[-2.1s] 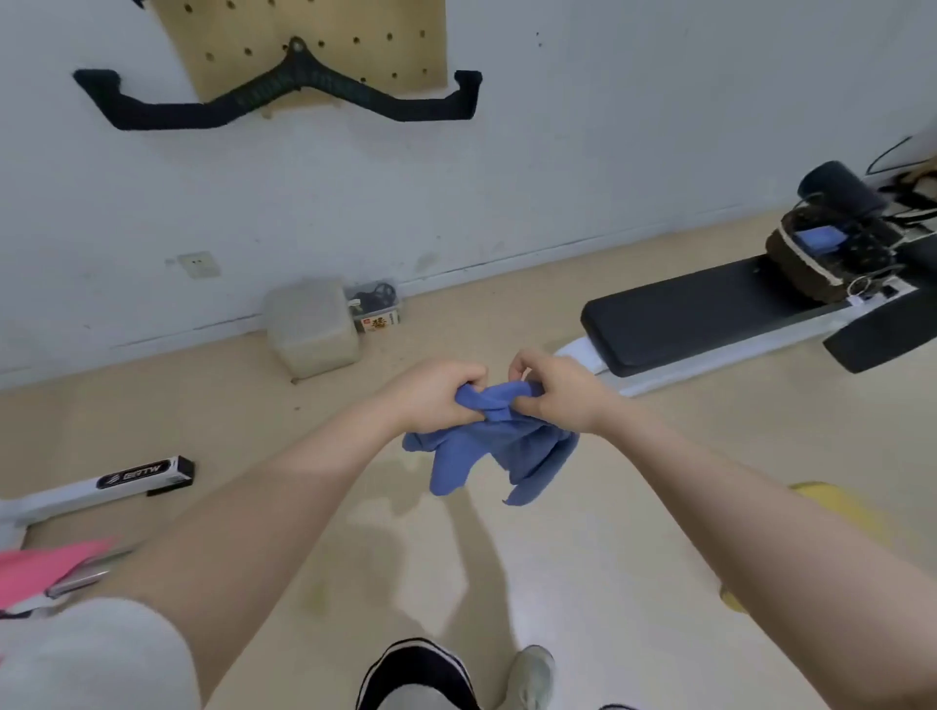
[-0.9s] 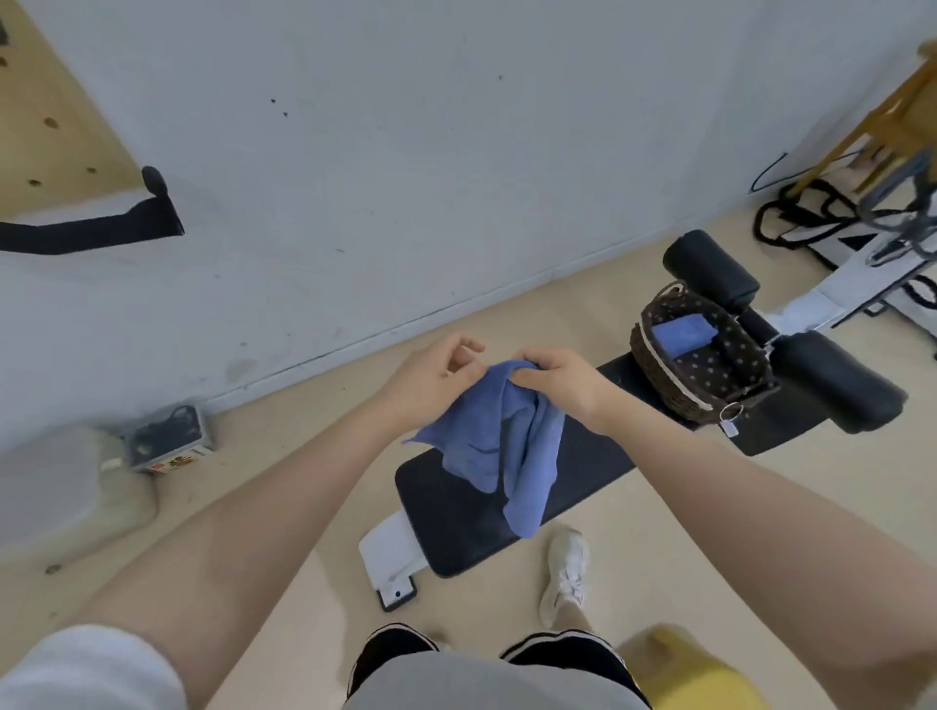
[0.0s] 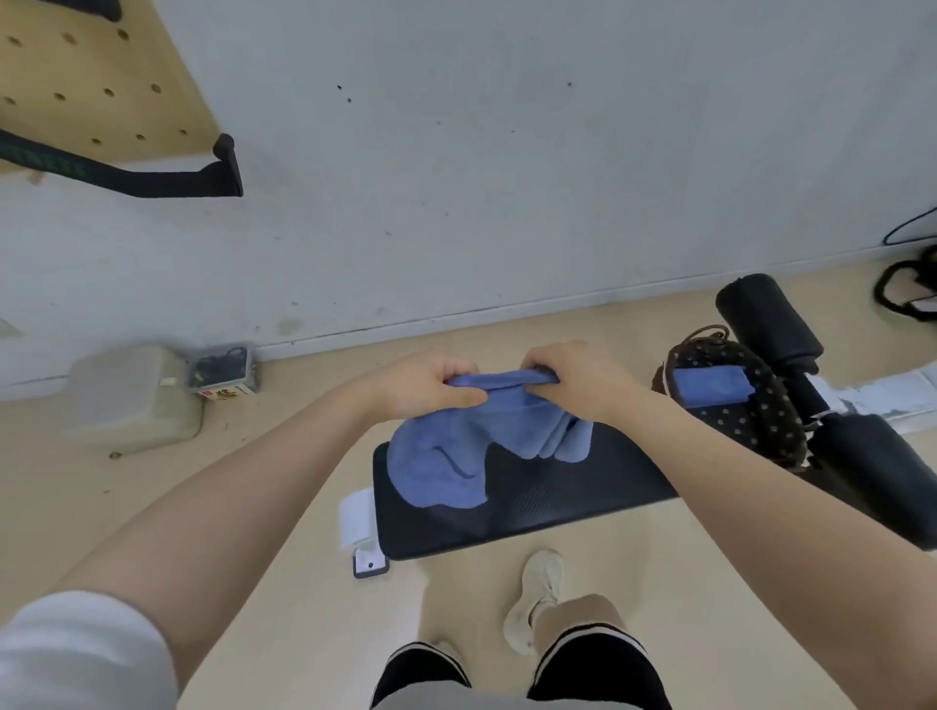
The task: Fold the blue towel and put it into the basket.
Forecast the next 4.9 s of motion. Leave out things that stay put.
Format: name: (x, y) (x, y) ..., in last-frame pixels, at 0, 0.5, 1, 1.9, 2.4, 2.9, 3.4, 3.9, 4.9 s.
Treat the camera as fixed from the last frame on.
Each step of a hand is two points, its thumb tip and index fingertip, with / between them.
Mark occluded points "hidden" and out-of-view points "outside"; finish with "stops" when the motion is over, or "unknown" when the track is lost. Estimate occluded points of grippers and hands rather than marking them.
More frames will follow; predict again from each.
blue towel: (483, 430) (553, 419) (576, 363) (526, 445) (536, 499) (538, 491) (528, 482) (502, 485) (524, 495)
left hand: (477, 396)/(457, 399) (539, 347)/(516, 357) (467, 354)/(479, 354) (464, 481)/(468, 474) (473, 563)/(479, 557) (453, 503)/(435, 479) (426, 477)/(400, 456) (564, 451)/(548, 424) (596, 507)/(592, 480)
right hand: (536, 382)/(526, 386) (633, 339)/(625, 352) (687, 334)/(674, 334) (588, 424)/(581, 429) (620, 489)/(629, 504) (513, 496)/(501, 471) (465, 477)/(462, 443) (632, 428)/(621, 400) (664, 484)/(664, 492)

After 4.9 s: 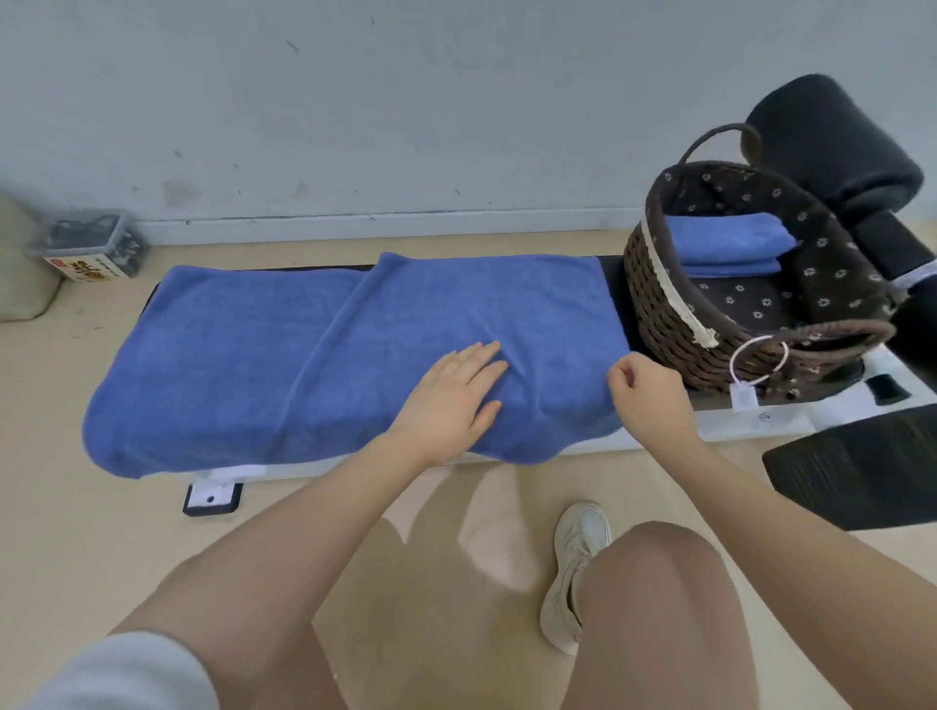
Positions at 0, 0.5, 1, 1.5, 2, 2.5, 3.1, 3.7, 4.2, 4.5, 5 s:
blue towel: (373, 363) (394, 358) (388, 347) (370, 351) (363, 370) (457, 360) (476, 357) (440, 354) stops
left hand: (494, 395)/(499, 357) (236, 325)/(219, 288) (204, 295)/(180, 270) (91, 343)/(138, 361) (154, 446)/(159, 440) (456, 397)/(439, 408) (523, 398)/(528, 407) (479, 391)/(481, 397) (466, 395)/(476, 396) (462, 398)/(472, 401) (484, 388)/(475, 388)
right hand: (621, 372)/(619, 388) (323, 327)/(321, 289) (269, 306)/(282, 266) (247, 320)/(251, 300) (309, 389)/(294, 405) (599, 401)/(598, 403) (596, 393)/(603, 408) (492, 386)/(483, 392) (487, 383)/(477, 386) (491, 396)/(486, 414) (476, 383)/(478, 388)

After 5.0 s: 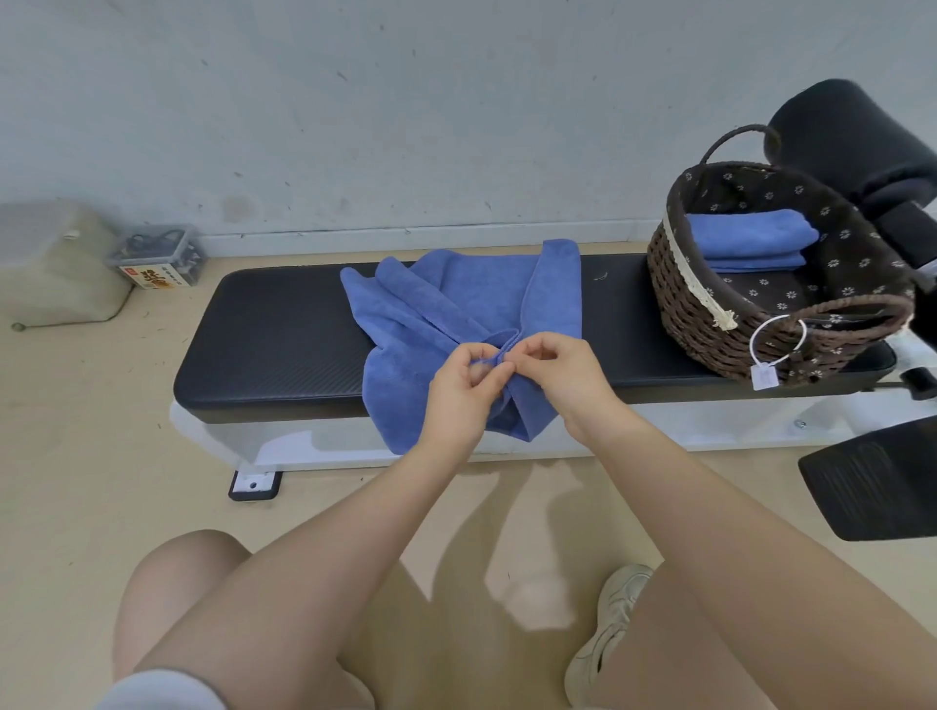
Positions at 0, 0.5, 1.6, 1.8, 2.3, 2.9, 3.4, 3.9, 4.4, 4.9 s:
blue towel: (467, 334) (469, 318) (432, 330) (439, 296) (440, 131) (451, 317) (452, 354) (466, 332) (471, 330) (466, 324)
left hand: (511, 360)/(504, 361) (456, 265)/(485, 266) (213, 271)/(232, 255) (209, 242)/(226, 228) (237, 85)/(244, 68) (323, 394)/(330, 362) (321, 438)/(329, 438) (342, 299)/(343, 303) (358, 284)/(353, 278) (423, 321)/(420, 293)
right hand: (504, 357)/(506, 360) (487, 343)/(500, 321) (595, 243)/(598, 208) (611, 153)/(643, 121) (615, 71)/(626, 44) (597, 343)/(578, 342) (593, 398)/(601, 409) (590, 276)/(581, 285) (569, 271)/(570, 277) (435, 317)/(436, 279)

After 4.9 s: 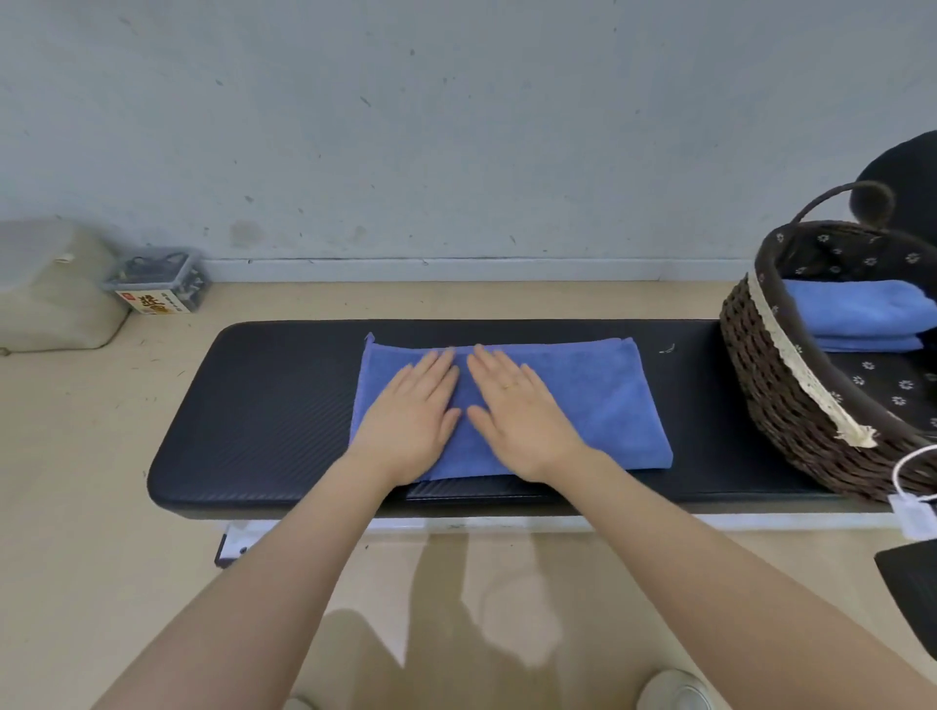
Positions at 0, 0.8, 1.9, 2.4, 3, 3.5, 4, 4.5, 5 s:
blue towel: (509, 407) (503, 411) (448, 406) (448, 410) (483, 413) (427, 415) (396, 413) (457, 397) (490, 403)
left hand: (460, 407)/(452, 362) (524, 435)/(506, 357) (432, 391)/(422, 353) (396, 410)/(396, 368) (496, 455)/(466, 357) (441, 430)/(427, 371) (381, 390)/(371, 341) (410, 385)/(411, 360) (470, 404)/(448, 312)
right hand: (473, 399)/(473, 349) (603, 387)/(618, 388) (472, 368)/(470, 327) (470, 405)/(485, 363) (521, 407)/(526, 403) (430, 402)/(449, 352) (347, 518)/(379, 405) (486, 441)/(448, 413) (518, 430)/(520, 372)

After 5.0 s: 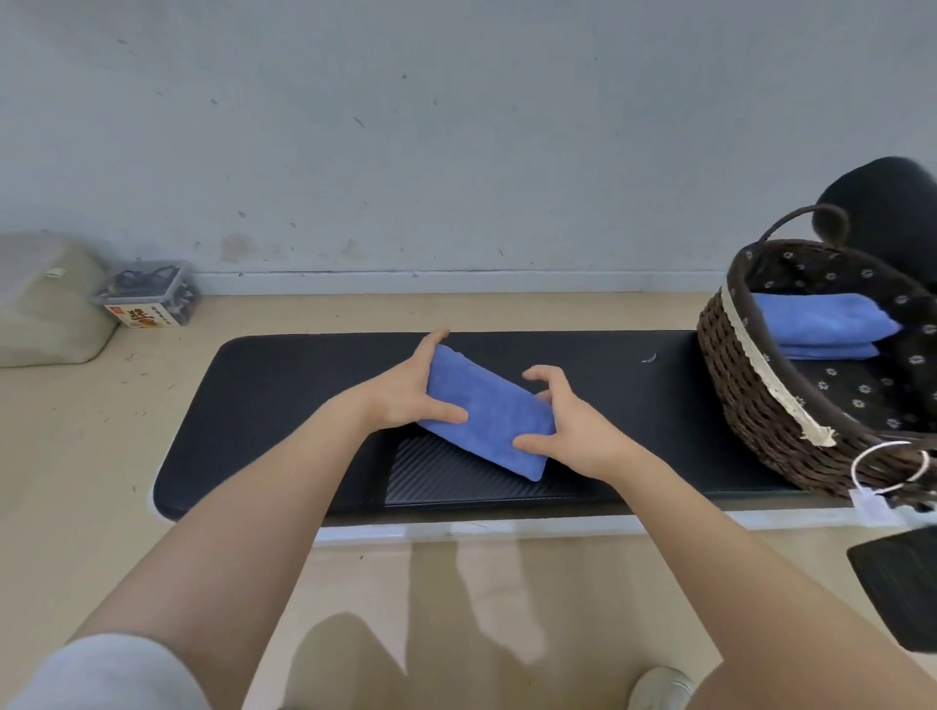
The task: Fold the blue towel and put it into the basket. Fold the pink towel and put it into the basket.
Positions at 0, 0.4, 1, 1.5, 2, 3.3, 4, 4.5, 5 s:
blue towel: (488, 411) (663, 382) (836, 363) (818, 377) (846, 358) stops
left hand: (468, 412)/(446, 325) (617, 366)/(623, 338) (816, 343)/(802, 325) (786, 357)/(775, 327) (799, 348)/(782, 340) unknown
right hand: (514, 436)/(515, 381) (704, 395)/(679, 358) (860, 353)/(873, 347) (855, 347)/(823, 319) (837, 312)/(817, 320) unknown

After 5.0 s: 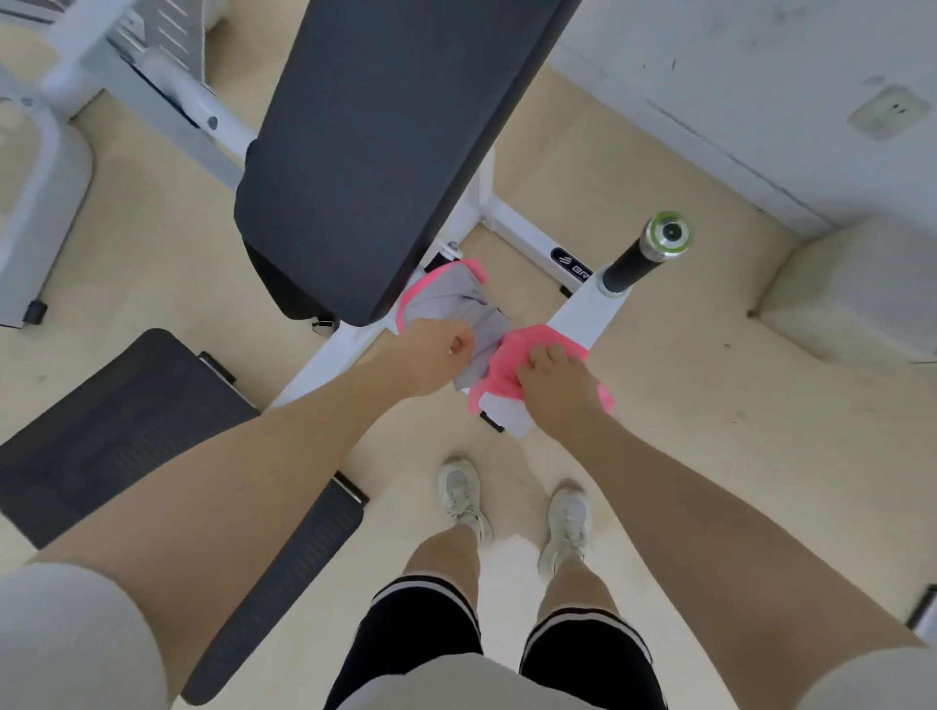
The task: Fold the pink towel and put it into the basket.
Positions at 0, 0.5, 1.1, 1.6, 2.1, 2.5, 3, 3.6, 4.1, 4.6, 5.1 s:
pink towel: (527, 366) (611, 381) outside outside outside outside outside outside outside outside outside
left hand: (454, 348)/(462, 360) (667, 364)/(679, 359) outside unknown
right hand: (539, 389)/(528, 363) (697, 314)/(711, 323) outside unknown

